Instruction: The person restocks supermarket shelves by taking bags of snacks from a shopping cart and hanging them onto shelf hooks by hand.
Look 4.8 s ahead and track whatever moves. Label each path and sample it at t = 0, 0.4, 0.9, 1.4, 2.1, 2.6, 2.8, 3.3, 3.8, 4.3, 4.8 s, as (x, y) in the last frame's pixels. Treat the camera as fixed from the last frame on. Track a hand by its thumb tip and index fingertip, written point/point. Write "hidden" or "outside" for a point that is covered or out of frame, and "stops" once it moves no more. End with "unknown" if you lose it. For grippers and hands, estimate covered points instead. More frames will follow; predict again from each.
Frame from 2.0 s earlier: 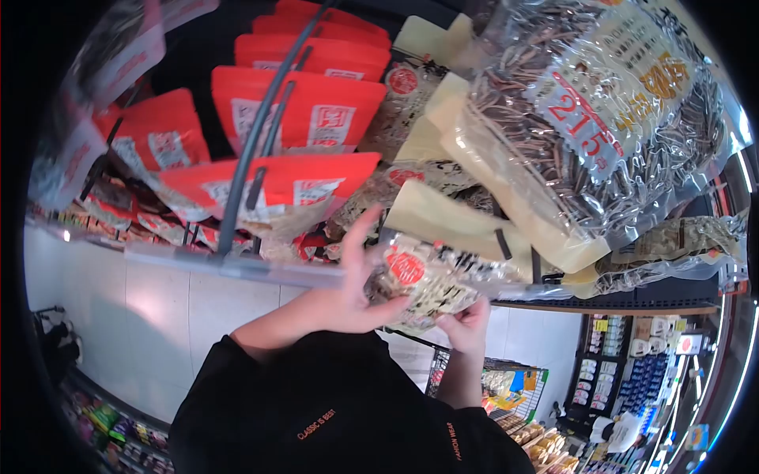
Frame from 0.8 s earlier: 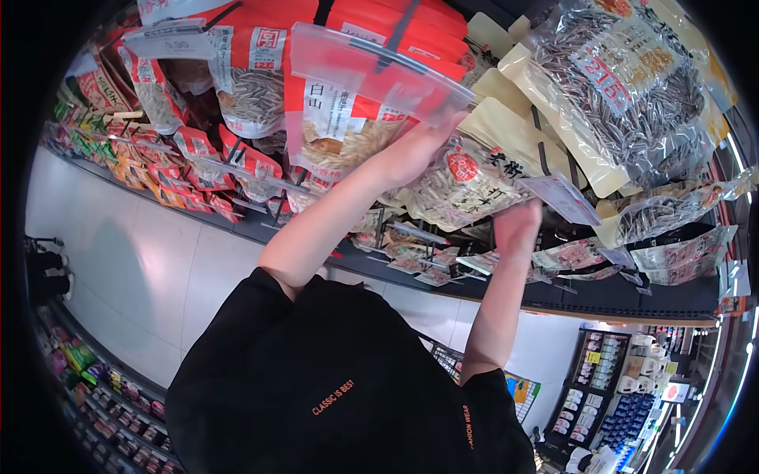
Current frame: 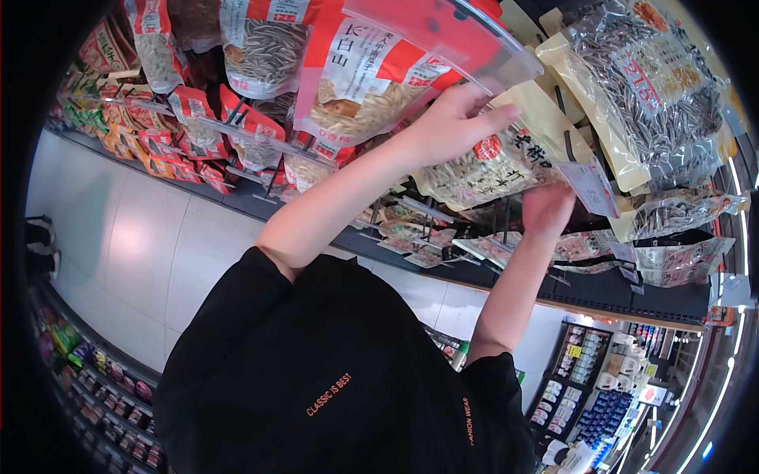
cream sunflower seed bag: (496, 156) (504, 153) (479, 151) stops
cream sunflower seed bag: hidden hidden hidden (460, 364) (460, 364) (460, 364) (460, 364) (460, 364) (401, 375) (445, 395) (423, 388)
wire shopping cart with green trim: (453, 351) (453, 351) (453, 351) (453, 351) (476, 446) (440, 438) (420, 440) (377, 408) (378, 404) (401, 403) (434, 391)
left hand: (517, 113)/(520, 101) (516, 124)/(520, 112) (436, 184)/(446, 156) (438, 331)/(437, 327) (421, 426)/(432, 419) (375, 450)/(378, 442) (346, 446)/(335, 441) (312, 431)/(305, 427) (320, 438)/(309, 429) (346, 440)/(339, 425) (386, 463)/(413, 456)
right hand: (579, 180)/(564, 143) (568, 169)/(560, 146) (544, 227)/(547, 212) (490, 349)/(503, 347) (415, 438)/(414, 438) (402, 467)/(396, 464) (399, 464)/(393, 461) (394, 391)/(388, 387) (427, 406)/(423, 405) outside/(470, 469) outside

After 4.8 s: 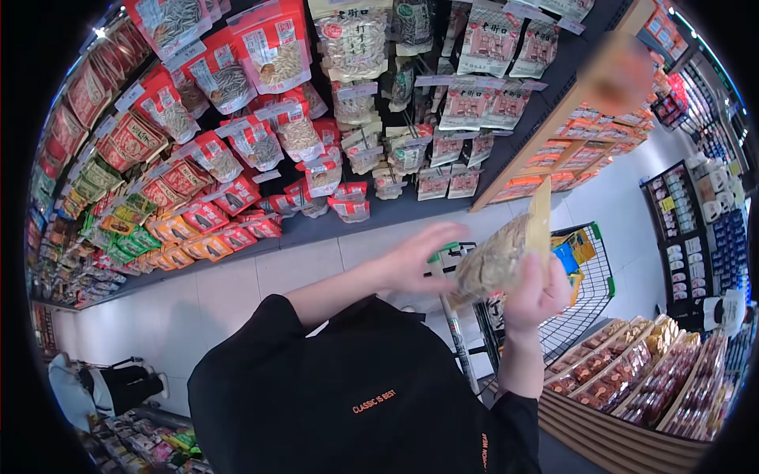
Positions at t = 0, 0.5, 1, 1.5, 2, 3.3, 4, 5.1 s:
cream sunflower seed bag: (504, 252) (428, 215) (407, 189) (392, 171) (401, 185) (374, 135) (373, 116) (359, 111)
left hand: (452, 275)/(466, 234) (411, 199)/(421, 201) (333, 134)/(358, 137) (321, 116)/(340, 118) (340, 127)/(355, 131) (334, 114)/(339, 117) (335, 97)/(342, 103) (332, 99)/(336, 104)
right hand: (534, 253)/(526, 259) (462, 231)/(474, 212) (411, 227)/(410, 210) (382, 203)/(386, 181) (401, 234)/(403, 214) (377, 106)/(371, 109) (379, 91)/(376, 95) (378, 90)/(377, 92)

